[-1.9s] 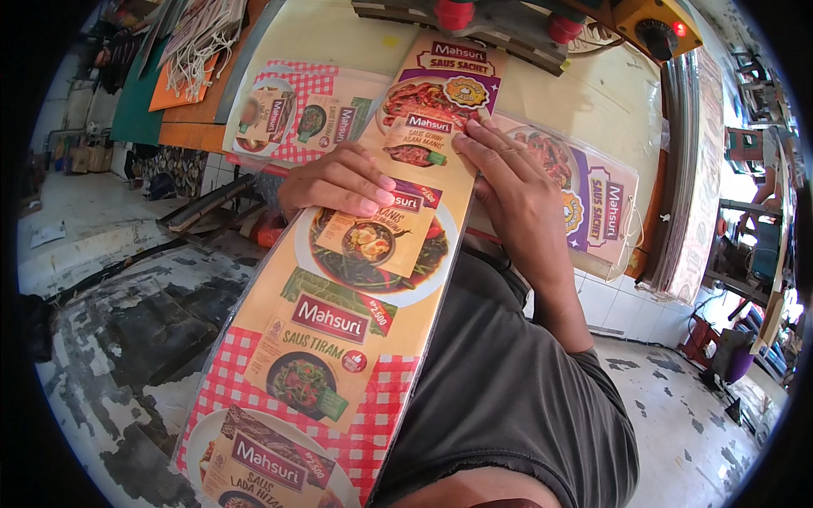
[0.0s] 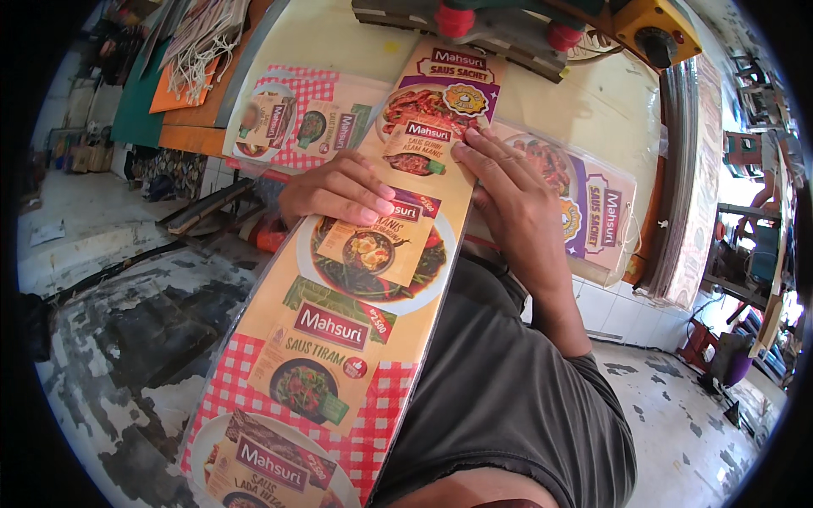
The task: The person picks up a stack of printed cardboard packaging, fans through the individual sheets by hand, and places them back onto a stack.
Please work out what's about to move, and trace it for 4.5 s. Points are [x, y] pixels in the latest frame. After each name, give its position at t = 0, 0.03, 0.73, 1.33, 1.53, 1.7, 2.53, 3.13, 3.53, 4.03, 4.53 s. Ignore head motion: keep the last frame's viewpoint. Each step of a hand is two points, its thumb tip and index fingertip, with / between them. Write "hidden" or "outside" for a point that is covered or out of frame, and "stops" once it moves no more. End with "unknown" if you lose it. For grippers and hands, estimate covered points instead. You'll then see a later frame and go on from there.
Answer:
long printed Mahsuri sauce card: [373, 257] [375, 254] [349, 256] [270, 209] [235, 210] [224, 210] [265, 182] [264, 182] [252, 207] [264, 208] [253, 219]
left hand: [358, 247]/[368, 217] [358, 247]/[367, 217] [344, 234]/[335, 225] [230, 177]/[240, 194] [170, 179]/[182, 192] [164, 168]/[175, 182] [201, 138]/[204, 157] [199, 150]/[206, 166] [176, 183]/[197, 202] [177, 201]/[193, 200] [174, 200]/[183, 199]
right hand: [477, 193]/[468, 148] [477, 194]/[468, 149] [462, 202]/[456, 148] [423, 211]/[439, 157] [491, 158]/[513, 111] [511, 143]/[525, 103] [553, 145]/[549, 143] [553, 150]/[549, 150] [549, 158]/[557, 151] [561, 157]/[559, 155] [576, 162]/[564, 158]

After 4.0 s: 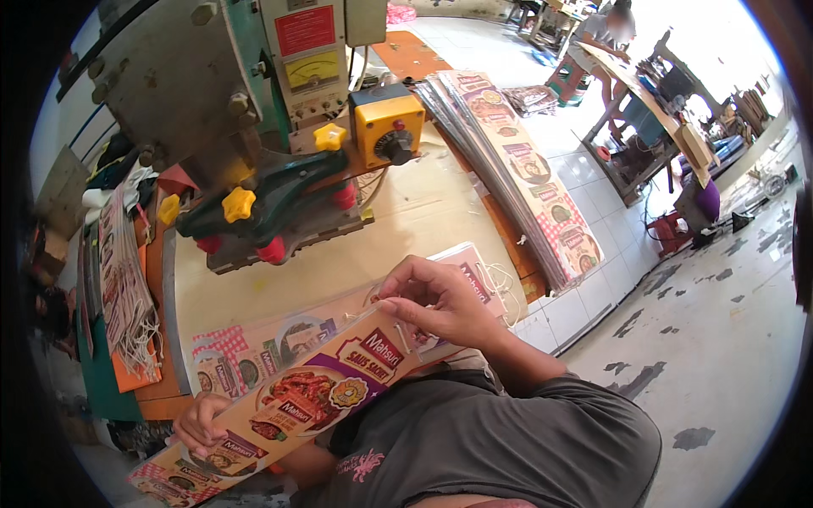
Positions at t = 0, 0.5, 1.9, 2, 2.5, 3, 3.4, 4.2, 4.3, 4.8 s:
long printed Mahsuri sauce card: [252, 438] [250, 447] [260, 447] [263, 449] [289, 451] [336, 430] [265, 451] [236, 440] [240, 441] [253, 441]
left hand: [194, 456]/[203, 452] [192, 456]/[197, 453] [196, 470]/[213, 468] [194, 472]/[219, 471] [196, 482]/[256, 489] outside [178, 458]/[207, 464] [172, 423]/[184, 434] [170, 420]/[183, 432] [169, 430]/[201, 445]
right hand: [388, 300]/[390, 295] [402, 290]/[397, 291] [404, 291]/[407, 287] [404, 290]/[408, 284] [417, 270]/[420, 266] [440, 232]/[438, 233] [497, 216]/[482, 223] [446, 287]/[434, 293] [426, 284]/[415, 284] [408, 288]/[410, 287]

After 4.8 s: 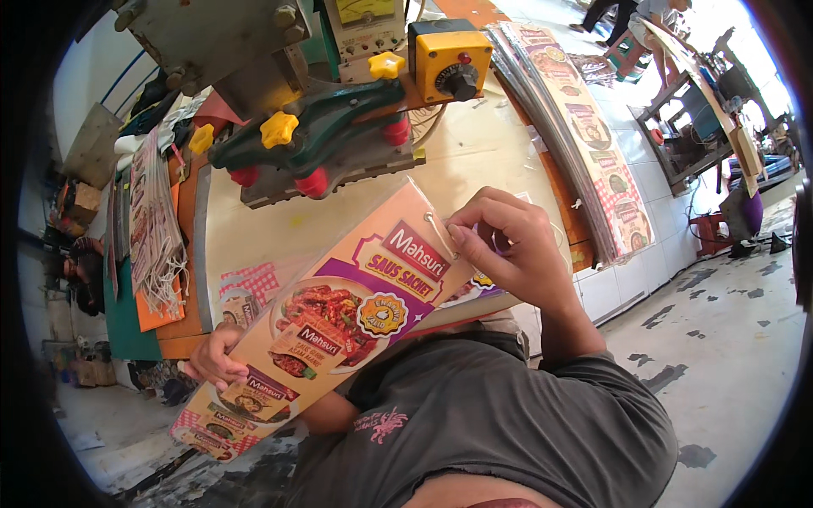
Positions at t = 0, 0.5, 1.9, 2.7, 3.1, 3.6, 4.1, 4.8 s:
long printed Mahsuri sauce card: [271, 385] [283, 394] [315, 380] [358, 297] [361, 294] [361, 289] [354, 296] hidden
stack of printed Mahsuri cards: [260, 287] [260, 287] [260, 287] [260, 287] [260, 287] [355, 296] [353, 298] [325, 255]
left hand: [185, 369]/[217, 385] [190, 410]/[231, 415] [219, 353]/[248, 368] [243, 318]/[230, 319] [252, 303]/[237, 320] [245, 293]/[235, 313] [227, 302]/[232, 313] [217, 317]/[200, 293]
right hand: [460, 234]/[462, 233] [465, 226]/[468, 223] [548, 229]/[531, 234] [555, 211]/[557, 224] [545, 229]/[548, 224] [548, 212]/[538, 215] [541, 219]/[533, 209] [550, 211]/[557, 175]

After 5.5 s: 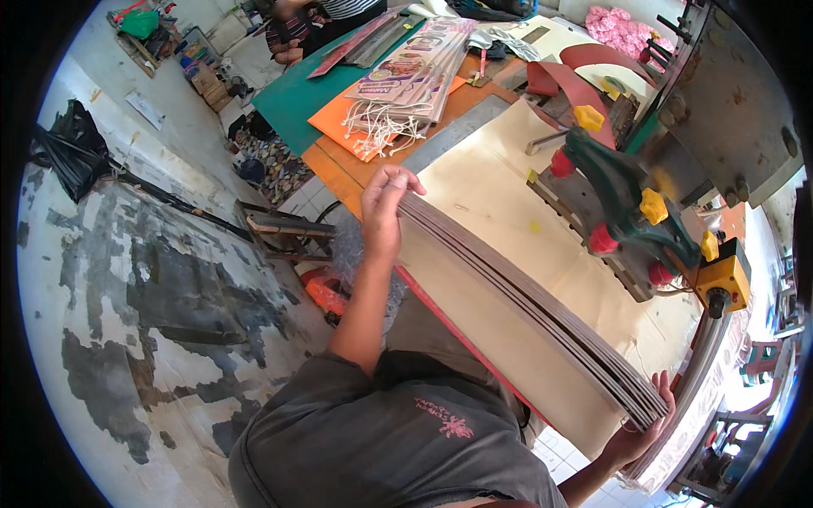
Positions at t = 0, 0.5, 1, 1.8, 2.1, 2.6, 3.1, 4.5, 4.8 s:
long printed Mahsuri sauce card: hidden hidden hidden hidden hidden hidden [496, 299] [480, 290] [495, 297]
stack of printed Mahsuri cards: [531, 296] [532, 299] [536, 301] [537, 285] [535, 278] [528, 281] [493, 302] [479, 295] [495, 302]
left hand: [399, 179]/[411, 180] [401, 182]/[416, 158] [403, 177]/[420, 167] [400, 199]/[420, 187] [402, 180]/[406, 172] [399, 192]/[407, 184] [415, 184]/[393, 196] [384, 166]/[377, 181] [383, 163]/[372, 177]
right hand: [662, 419]/[670, 383] [665, 417]/[672, 381] [654, 445]/[671, 379] [629, 405]/[642, 389] [619, 406]/[635, 394] [610, 410]/[626, 400] [617, 412]/[614, 405] [567, 404]/[605, 364] [641, 410]/[679, 394]

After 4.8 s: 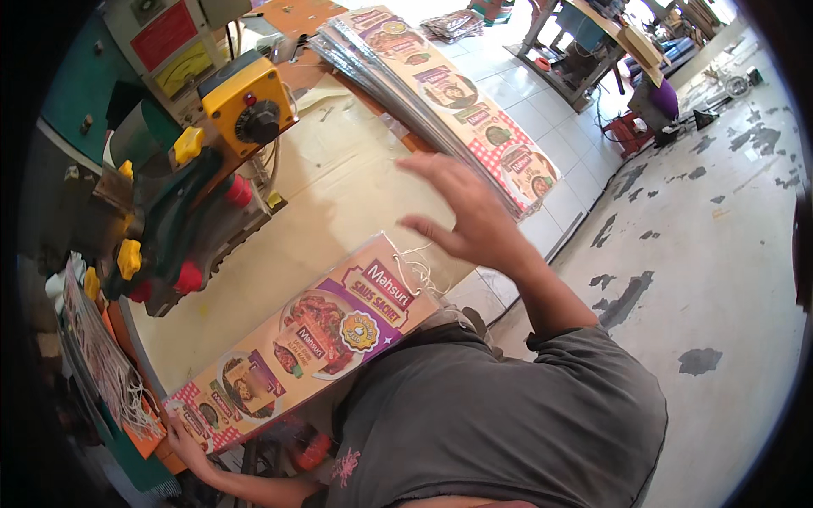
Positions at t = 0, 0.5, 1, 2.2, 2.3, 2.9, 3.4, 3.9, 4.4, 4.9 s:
long printed Mahsuri sauce card: [446, 88] [446, 88] [452, 89] [455, 80] [454, 80] [433, 39] [385, 83] [326, 174] [272, 318] [255, 349]
left hand: [169, 412]/[184, 419] [170, 418]/[186, 426] [176, 421]/[188, 427] [179, 427]/[173, 425] [179, 426]/[174, 425] [174, 429]/[164, 424] [250, 439]/[240, 385] [268, 393]/[251, 365] [201, 441]/[195, 415] [209, 447]/[198, 435]
right hand: [408, 226]/[406, 163] [472, 178]/[510, 116] [484, 167]/[521, 111] [496, 134]/[527, 106] [499, 130]/[525, 111] [513, 126]/[503, 120] [401, 225]/[397, 164] [350, 306]/[338, 225] [485, 144]/[471, 107] [471, 158]/[455, 136]

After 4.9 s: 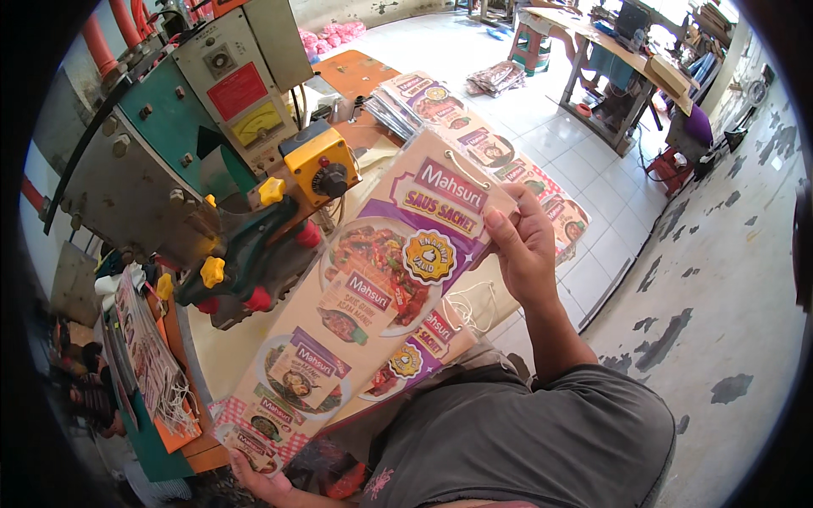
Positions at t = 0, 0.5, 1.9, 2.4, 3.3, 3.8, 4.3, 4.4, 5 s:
long printed Mahsuri sauce card: [309, 368] [312, 372] [308, 488] [303, 485] [346, 446] [353, 447] [356, 444] [358, 446] [352, 440]
left hand: [243, 452]/[234, 441] [235, 454]/[233, 438] [275, 489]/[229, 456] [297, 495]/[293, 493] [341, 456]/[337, 450] [345, 455]/[338, 445] [352, 457]/[339, 444] [353, 456]/[339, 443] [343, 453]/[338, 441]
right hand: [497, 211]/[486, 193] [486, 229]/[464, 204] [368, 376]/[356, 374] [327, 369]/[316, 344] [366, 365]/[335, 347] [368, 358]/[336, 345] stops

